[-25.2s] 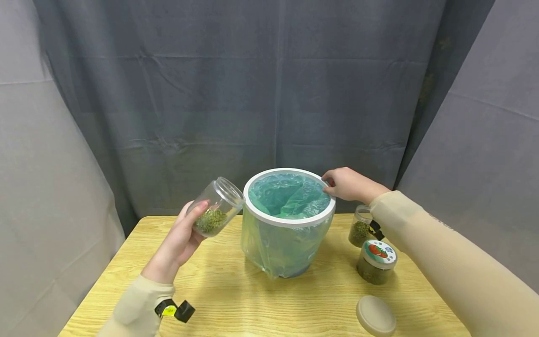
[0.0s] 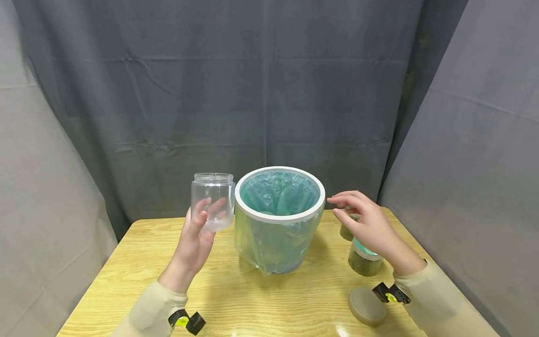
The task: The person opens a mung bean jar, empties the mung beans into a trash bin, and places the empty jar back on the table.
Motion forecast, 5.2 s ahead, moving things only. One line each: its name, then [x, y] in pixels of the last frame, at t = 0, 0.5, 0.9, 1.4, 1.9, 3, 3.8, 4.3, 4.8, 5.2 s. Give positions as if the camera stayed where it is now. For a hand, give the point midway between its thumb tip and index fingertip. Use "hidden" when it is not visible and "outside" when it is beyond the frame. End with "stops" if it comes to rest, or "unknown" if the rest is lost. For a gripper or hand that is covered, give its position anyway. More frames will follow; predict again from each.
clear open plastic jar: [212, 201] [203, 216] [200, 231] [195, 248] [197, 263] stops
left hand: [218, 203] [218, 215] [211, 231] [206, 248] [207, 262] [205, 265] [202, 263] [197, 245] [212, 244] [228, 252]
right hand: [336, 206] [345, 215] [351, 222] [351, 233] [351, 243] [353, 249] [355, 246] [357, 242] [358, 237] [362, 235]

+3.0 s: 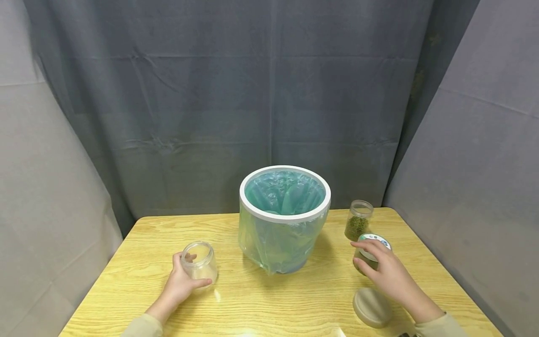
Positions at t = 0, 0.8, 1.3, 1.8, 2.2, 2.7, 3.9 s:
left hand: [209, 263] [206, 261] [201, 243] [217, 243] [233, 251] [245, 265] [245, 269]
right hand: [358, 250] [361, 248] [362, 243] [364, 238] [367, 236] [367, 243] [368, 242]

